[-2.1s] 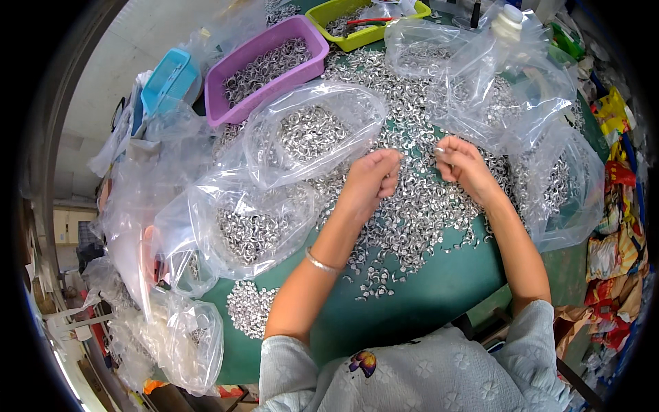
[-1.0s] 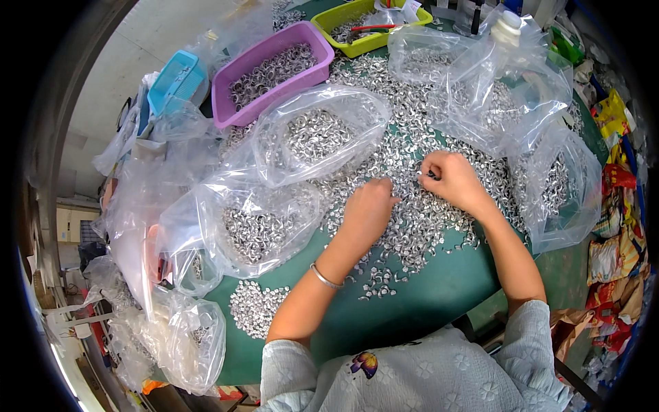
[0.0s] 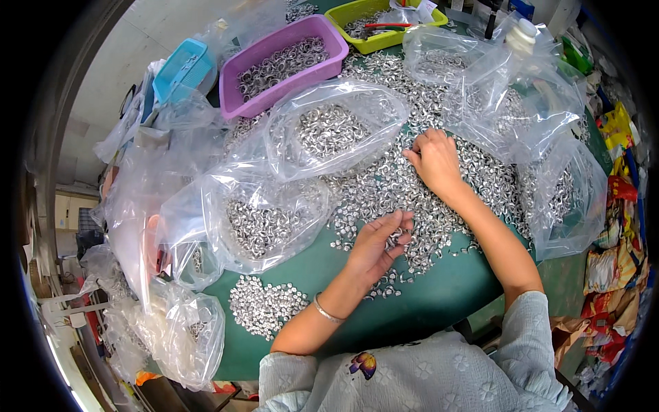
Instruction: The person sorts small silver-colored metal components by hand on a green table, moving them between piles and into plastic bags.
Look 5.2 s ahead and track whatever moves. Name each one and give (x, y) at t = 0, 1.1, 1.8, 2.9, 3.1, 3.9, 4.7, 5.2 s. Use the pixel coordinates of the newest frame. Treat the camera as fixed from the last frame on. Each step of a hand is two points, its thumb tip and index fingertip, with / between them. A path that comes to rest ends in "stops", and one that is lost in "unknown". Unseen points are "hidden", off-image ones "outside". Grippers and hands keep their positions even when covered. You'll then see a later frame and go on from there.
handful of silver metal parts: (393, 238) hidden (364, 247) hidden hidden hidden hidden hidden
left hand: (398, 214)/(410, 214) (383, 176)/(382, 165) (366, 220)/(379, 224) (368, 205)/(366, 198) (368, 208)/(365, 204) (381, 206)/(380, 202) (380, 210)/(380, 202) (375, 214)/(372, 207)
right hand: (413, 151)/(417, 151) (429, 152)/(427, 151) (394, 185)/(399, 183) (394, 198)/(394, 194) (417, 194)/(414, 191) (447, 206)/(434, 196) (458, 214)/(451, 210) (478, 205)/(479, 189)

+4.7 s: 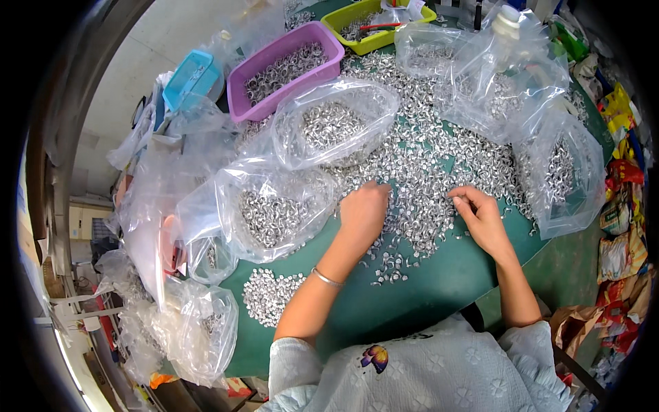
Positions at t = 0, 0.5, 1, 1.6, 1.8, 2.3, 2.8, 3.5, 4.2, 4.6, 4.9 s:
handful of silver metal parts: hidden hidden (402, 240) (420, 231) (426, 234) (439, 240) (452, 246) (432, 248) (429, 225) (428, 212) (441, 241)
few silver metal parts: hidden hidden hidden (515, 199) (497, 178) (510, 207) hidden hidden hidden (493, 210) hidden
left hand: (385, 200)/(385, 192) (381, 204)/(377, 197) (409, 221)/(418, 221) (428, 198)/(441, 208) (456, 169)/(456, 169) (454, 152)/(456, 156) (458, 221)/(467, 227) (440, 222)/(448, 228) (438, 187)/(434, 179) (440, 199)/(444, 201) (435, 211)/(451, 215)
right hand: (459, 198)/(453, 195) (481, 190)/(480, 174) (487, 186)/(493, 189) (516, 181)/(512, 186) (492, 178)/(497, 175) (520, 188)/(511, 190) (487, 208)/(486, 196) (481, 199)/(483, 195) (490, 196)/(488, 195) (496, 204)/(487, 199) (465, 242)/(460, 224)

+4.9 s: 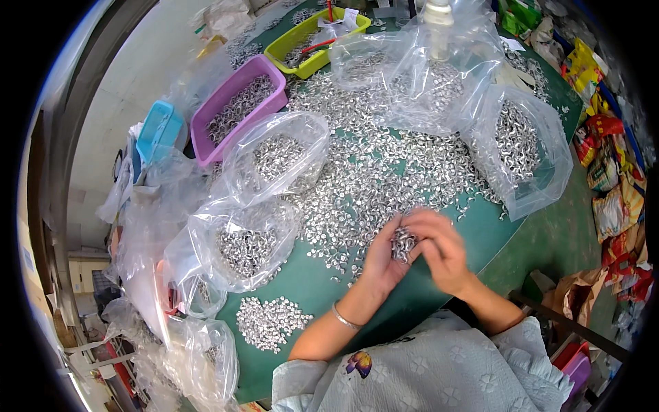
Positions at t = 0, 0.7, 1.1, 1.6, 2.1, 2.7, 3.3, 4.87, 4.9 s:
pile of small silver metal parts: (369, 187) (369, 187) (369, 187) (376, 194) (390, 208) (386, 204) (386, 204) (365, 207) (365, 207)
handful of silver metal parts: (403, 244) (482, 218) hidden hidden hidden hidden hidden hidden hidden
left hand: (394, 215)/(411, 217) (405, 243)/(405, 226) (382, 215)/(382, 197) (408, 223)/(404, 196) (389, 183)/(387, 160) (396, 187)/(396, 182) (390, 200)/(394, 186) (427, 181)/(429, 171) (425, 182)/(427, 172)
right hand: (423, 241)/(415, 225) (487, 189)/(482, 193) (511, 115)/(506, 103) (416, 202)/(413, 176) (413, 165)/(410, 160) (456, 176)/(453, 170) (456, 188)/(456, 182) (462, 179)/(464, 176) (463, 182)/(464, 181)

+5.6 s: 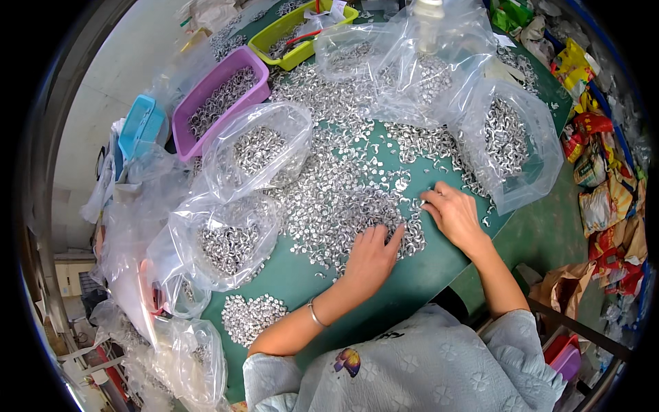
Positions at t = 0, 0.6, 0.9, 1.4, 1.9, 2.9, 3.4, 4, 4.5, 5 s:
left hand: (397, 249)/(401, 228) (404, 195)/(403, 190) (369, 211)/(373, 205) (368, 256)/(371, 242) (386, 270)/(378, 257) (357, 211)/(352, 207) (344, 243)/(341, 238) (326, 273)/(321, 263) (345, 280)/(340, 270) (345, 271)/(339, 264)
right hand: (426, 205)/(427, 196) (437, 203)/(436, 207) (426, 227)/(428, 221) (424, 214)/(426, 209) (402, 239)/(404, 231) (416, 212)/(409, 199) (408, 217)/(406, 207) (402, 222)/(405, 215) (368, 241)/(376, 237) (387, 221)/(397, 225)

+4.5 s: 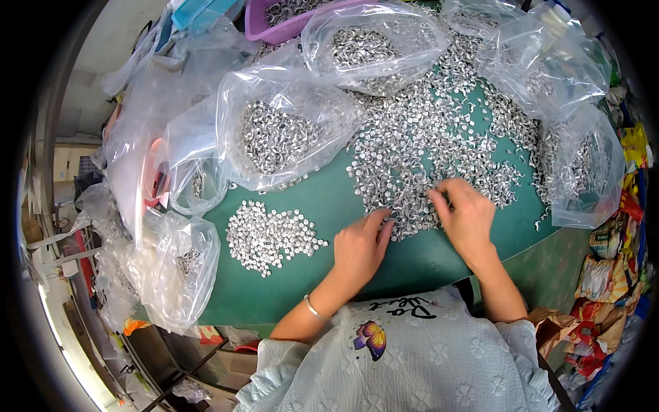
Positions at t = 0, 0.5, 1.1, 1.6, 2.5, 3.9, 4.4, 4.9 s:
pile of small silver metal parts: (417, 165) (417, 165) (417, 165) (417, 165) (418, 159) (418, 178) stops
handful of silver metal parts: hidden hidden hidden (379, 237) (390, 228) hidden hidden hidden
few silver metal parts: hidden hidden (425, 193) (457, 179) hidden hidden hidden hidden
left hand: (392, 225)/(391, 211) (395, 214)/(393, 205) (394, 211)/(391, 205) (386, 220)/(403, 220) (398, 213)/(408, 200) (385, 185)/(387, 171) (378, 193)/(374, 171) (368, 200)/(362, 176)
right hand: (434, 192)/(444, 191) (458, 180)/(466, 189) (419, 192)/(421, 190) (465, 168)/(457, 166) (421, 200)/(424, 165) (406, 176)/(398, 138) (422, 169)/(413, 140) (425, 225)/(409, 205)

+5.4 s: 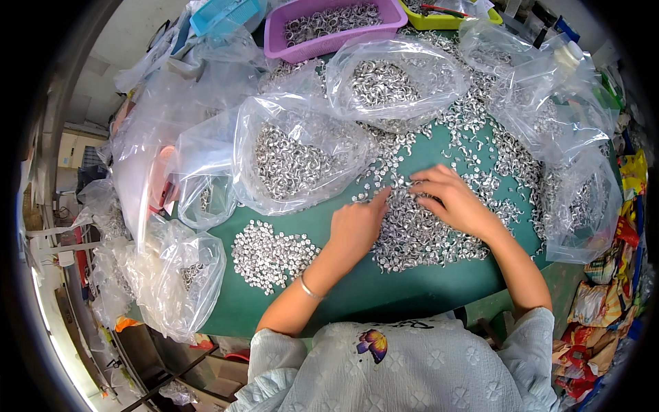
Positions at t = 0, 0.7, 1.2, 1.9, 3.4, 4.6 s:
few silver metal parts: hidden hidden (463, 162) hidden hidden (487, 141)
left hand: (385, 207)/(387, 190) (397, 216)/(399, 203) (416, 174)/(417, 179) (448, 187)/(446, 182) (428, 130)/(434, 138) (437, 133)/(433, 123)
right hand: (423, 200)/(418, 190) (456, 184)/(455, 175) (468, 165)/(462, 159) (482, 190)/(486, 181) (464, 147)/(470, 141) (486, 119)/(480, 127)

